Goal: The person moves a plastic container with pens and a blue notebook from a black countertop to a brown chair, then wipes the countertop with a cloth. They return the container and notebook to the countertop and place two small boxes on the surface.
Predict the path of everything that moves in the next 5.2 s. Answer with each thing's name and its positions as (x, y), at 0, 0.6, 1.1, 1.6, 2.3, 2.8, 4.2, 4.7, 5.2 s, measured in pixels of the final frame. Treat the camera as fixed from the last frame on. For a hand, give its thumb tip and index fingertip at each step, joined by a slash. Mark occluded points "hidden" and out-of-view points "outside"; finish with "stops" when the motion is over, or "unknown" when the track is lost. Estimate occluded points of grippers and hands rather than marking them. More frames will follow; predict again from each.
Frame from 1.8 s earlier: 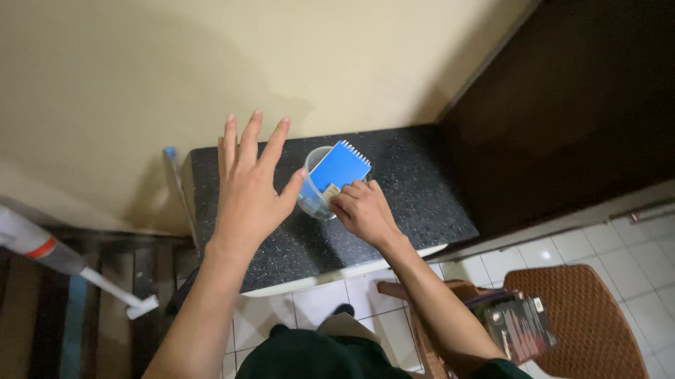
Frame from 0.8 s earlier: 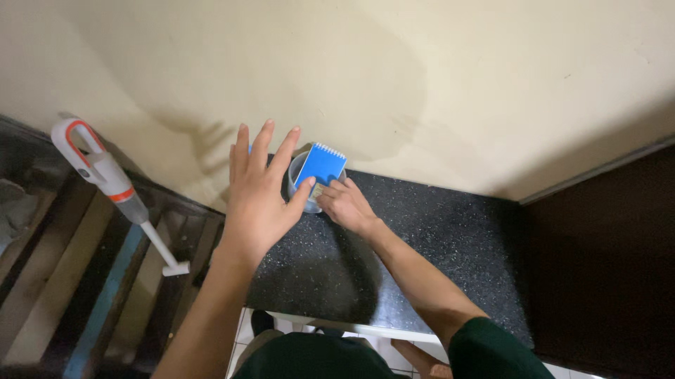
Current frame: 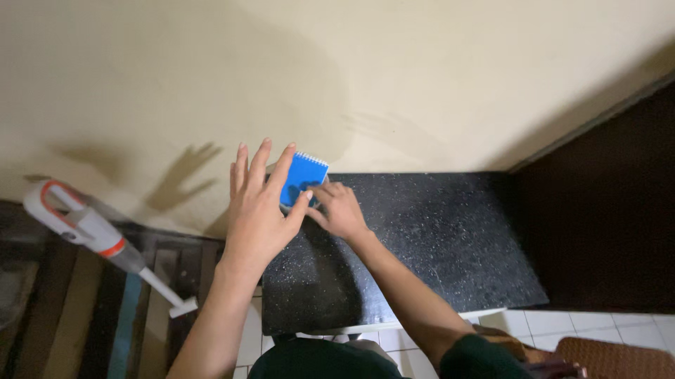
clear plastic tub with blue spiral notebook: (299, 183) (278, 190) stops
clear jar of pens: (570, 371) (570, 371) (570, 371) (570, 371) (570, 371) outside outside outside (642, 331)
left hand: (306, 193)/(291, 146) (374, 218)/(371, 162) (502, 290)/(529, 233) outside outside outside outside outside (515, 301)/(519, 252)
right hand: (307, 212)/(312, 190) (432, 226)/(477, 200) (575, 342)/(655, 338) outside outside outside outside outside (608, 333)/(622, 327)

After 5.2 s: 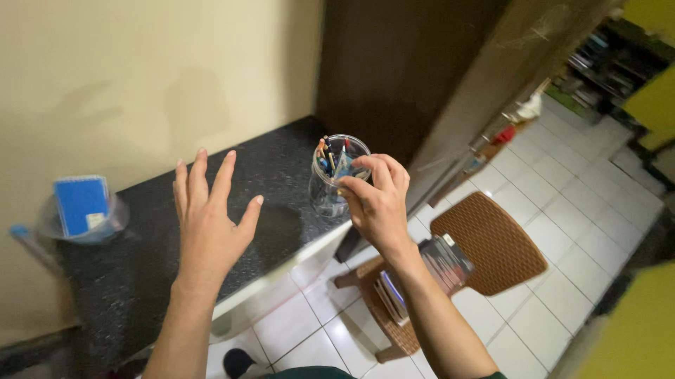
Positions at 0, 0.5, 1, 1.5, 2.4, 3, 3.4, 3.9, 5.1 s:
clear jar of pens: (336, 176) (214, 161) (147, 179) (100, 191) (75, 187) (78, 185) (93, 204) stops
left hand: (259, 201)/(232, 154) (87, 191)/(31, 139) outside outside outside outside outside (85, 208)/(37, 153) (436, 269)/(449, 221)
right hand: (343, 192)/(343, 182) (197, 178)/(192, 168) (136, 195)/(126, 189) (103, 210)/(92, 203) (70, 209)/(62, 201) (71, 206)/(63, 181) (85, 179)/(96, 135) (154, 183)/(180, 138) (490, 297)/(523, 271)

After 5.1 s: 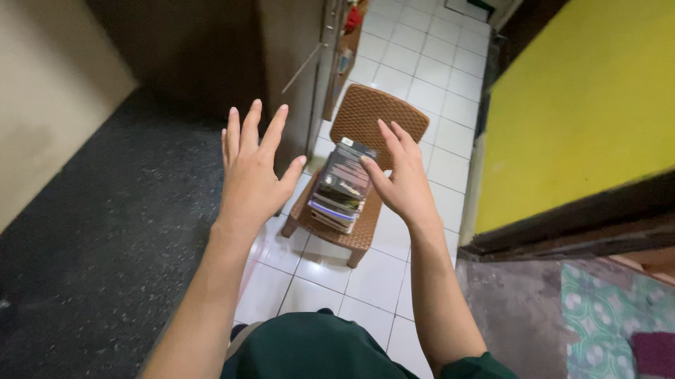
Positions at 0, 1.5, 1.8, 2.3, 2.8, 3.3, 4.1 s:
red and black paperback book: (349, 168) (372, 187) (371, 187) (369, 134) (321, 113) (167, 157) (24, 246)
left hand: (301, 163)/(285, 108) (372, 116)/(368, 78) (370, 117)/(366, 77) (367, 114)/(362, 70) (321, 114)/(314, 75) (153, 154)/(147, 151) (7, 259)/outside
right hand: (365, 161)/(382, 122) (356, 220)/(359, 188) (359, 215)/(359, 194) (385, 146)/(387, 144) (331, 116)/(329, 103) (177, 148)/(161, 134) (44, 214)/(27, 211)

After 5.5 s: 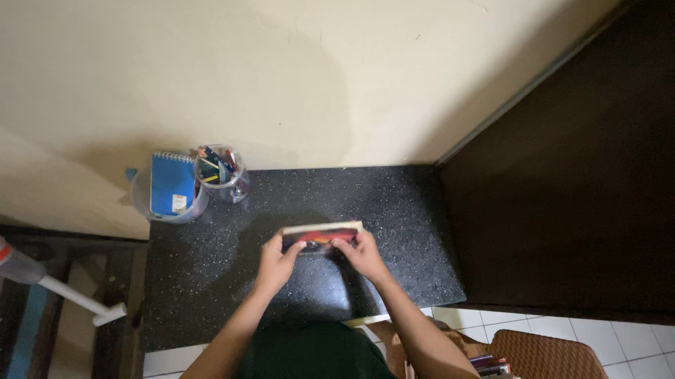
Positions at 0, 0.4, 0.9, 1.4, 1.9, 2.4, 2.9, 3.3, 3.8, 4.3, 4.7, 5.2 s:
red and black paperback book: (322, 237) (312, 244) (310, 245) (303, 221) (289, 207) (284, 204) stops
left hand: (303, 242)/(301, 231) (296, 233)/(277, 199) (299, 194)/(293, 157) (282, 195)/(278, 159) (250, 198)/(242, 163) (251, 206)/(245, 163) (311, 239)/(320, 190) (433, 326)/(466, 281) outside outside outside outside
right hand: (333, 240)/(335, 229) (324, 228)/(341, 203) (315, 279)/(312, 232) (300, 268)/(293, 226) (290, 253)/(278, 211) (295, 208)/(313, 175) (375, 257)/(417, 232) outside/(548, 368) outside outside outside outside

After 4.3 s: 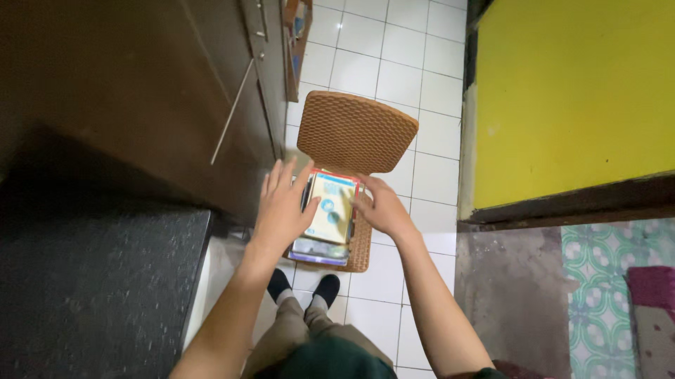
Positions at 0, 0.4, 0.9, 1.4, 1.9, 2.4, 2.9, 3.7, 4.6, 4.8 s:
cream book with blue circles: (330, 208) (337, 222) (341, 220) (332, 224) (271, 228) (130, 287) (34, 337) (38, 302) outside outside
left hand: (318, 199)/(309, 161) (329, 216)/(318, 182) (336, 225)/(322, 186) (321, 210)/(309, 186) (257, 229)/(247, 212) (110, 307)/(100, 294) outside (18, 325)/outside outside outside
right hand: (353, 200)/(360, 174) (340, 213)/(357, 185) (342, 218)/(360, 181) (345, 203)/(349, 189) (283, 228)/(280, 210) (137, 290)/(117, 279) (32, 332)/(10, 327) (37, 303)/(23, 293) outside outside

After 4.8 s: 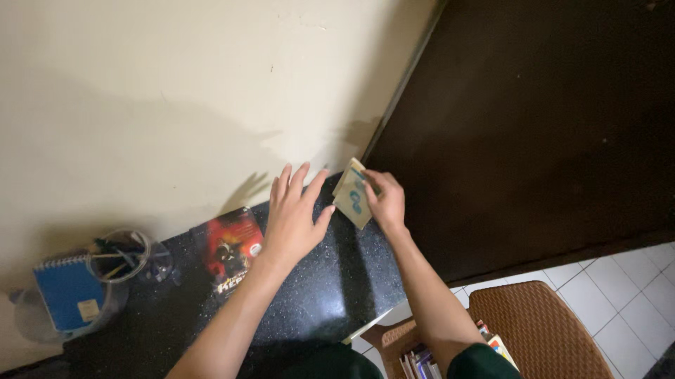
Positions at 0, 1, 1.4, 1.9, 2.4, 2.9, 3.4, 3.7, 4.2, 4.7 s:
cream book with blue circles: (354, 195) (374, 172) (374, 173) (373, 172) (370, 171) stops
left hand: (330, 208)/(323, 170) (327, 210)/(318, 180) (327, 213)/(319, 181) (325, 216)/(316, 184) (326, 216)/(317, 184) (326, 218)/(316, 186) (330, 219)/(319, 186) (325, 224)/(317, 185) (331, 245)/(324, 194) (422, 305)/(435, 255)
right hand: (364, 184)/(366, 171) (382, 167)/(376, 158) (385, 175)/(380, 163) (384, 173)/(379, 161) (381, 175)/(375, 163) (380, 179)/(376, 168) (368, 198)/(365, 166) (360, 200)/(370, 169) (371, 240)/(397, 207) (470, 337)/(509, 306)

